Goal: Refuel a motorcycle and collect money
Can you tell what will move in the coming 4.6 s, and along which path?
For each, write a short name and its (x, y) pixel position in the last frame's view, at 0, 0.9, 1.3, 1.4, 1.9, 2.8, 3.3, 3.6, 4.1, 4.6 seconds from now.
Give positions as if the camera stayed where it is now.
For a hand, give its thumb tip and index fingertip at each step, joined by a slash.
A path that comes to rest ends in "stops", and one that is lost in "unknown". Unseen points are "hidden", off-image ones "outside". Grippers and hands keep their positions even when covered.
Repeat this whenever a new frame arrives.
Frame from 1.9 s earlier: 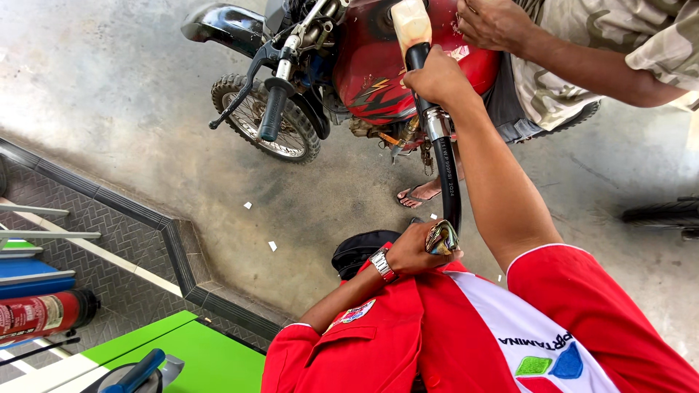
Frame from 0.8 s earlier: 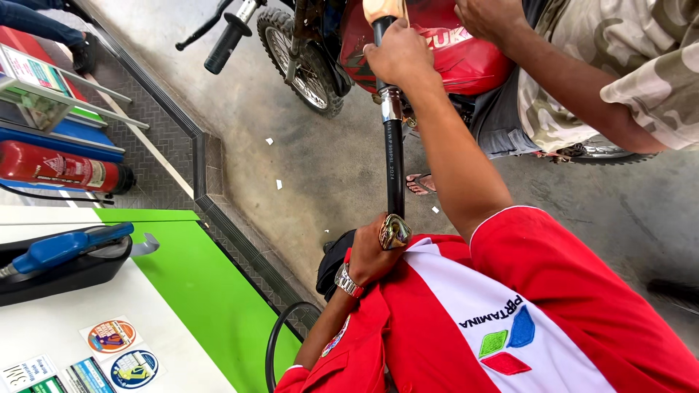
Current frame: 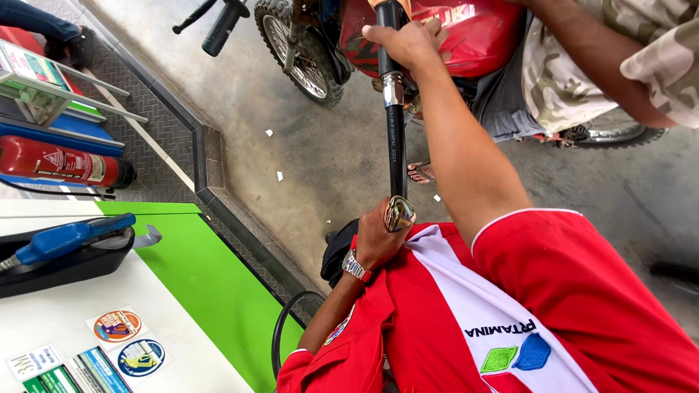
fuel nozzle with cream cover: (389, 11) outside outside outside outside outside (374, 10) (376, 16) (380, 16) (385, 19)
black fuel hose: (398, 158) (369, 154) (349, 154) (350, 153) (347, 151) (347, 156) (373, 167) (377, 170) (385, 170) (388, 173)
folded wad of banknotes: (400, 214) (365, 211) (346, 212) (346, 211) (340, 208) (345, 215) (372, 223) (377, 224) (386, 226) (387, 226)
left hand: (412, 218)/(400, 210) (369, 220)/(361, 207) (358, 216)/(348, 209) (357, 217)/(349, 208) (354, 213)/(344, 207) (358, 219)/(346, 213) (382, 227)/(368, 222) (387, 226)/(376, 224) (393, 231)/(381, 226) (394, 233)/(385, 224)
right hand: (365, 32)/(413, 26) (358, 43)/(373, 35) (345, 38)/(364, 37) (345, 39)/(363, 37) (340, 34)/(375, 31) (335, 25)/(369, 30) (353, 39)/(384, 39) (356, 42)/(387, 36) (360, 44)/(390, 41) (366, 48)/(392, 43)

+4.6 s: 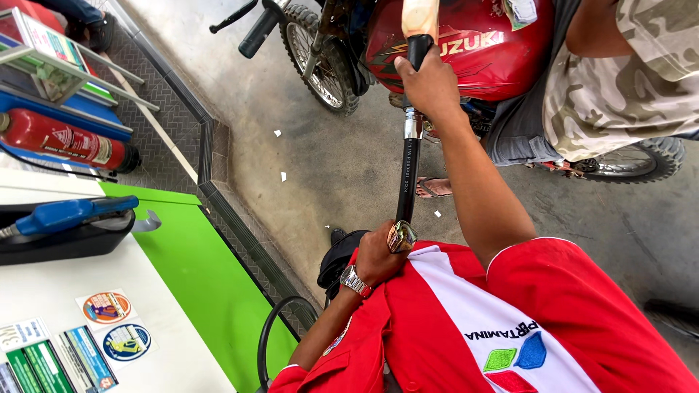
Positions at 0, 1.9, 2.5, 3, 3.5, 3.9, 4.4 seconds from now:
fuel nozzle with cream cover: (421, 33) (422, 90) (428, 42) (426, 38) (439, 44) (443, 48) (435, 61)
black fuel hose: (407, 183) (419, 176) (415, 192) (418, 189) (436, 193) (435, 191) (435, 200)
folded wad of banknotes: (401, 237) (411, 224) (405, 247) (410, 242) (423, 240) (421, 237) (422, 244)
left hand: (408, 244)/(399, 234) (411, 242)/(407, 222) (411, 253)/(400, 244) (414, 249)/(405, 236) (419, 252)/(414, 238) (418, 248)/(413, 237) (419, 255)/(414, 244)
right hand: (400, 59)/(424, 56) (418, 80)/(403, 54) (403, 69)/(442, 53) (404, 69)/(418, 77) (427, 76)/(433, 80) (429, 79)/(434, 85) (424, 92)/(427, 92)

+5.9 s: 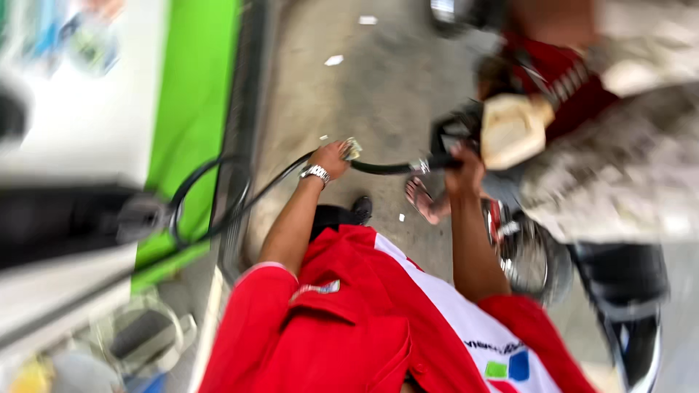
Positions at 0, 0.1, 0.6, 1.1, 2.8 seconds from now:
fuel nozzle with cream cover: (497, 135) (454, 159) (260, 194) (194, 164) (148, 211)
black fuel hose: (379, 169) (343, 189) (208, 251) (242, 225) (240, 213)
folded wad of banknotes: (351, 150) (300, 170) outside outside hidden
left hand: (344, 165)/(343, 155) (298, 182)/(296, 172) outside (5, 294)/outside unknown
right hand: (451, 154)/(461, 153) (405, 184)/(410, 181) (245, 252)/(246, 248) (180, 226)/(171, 223) (340, 315)/(341, 321)

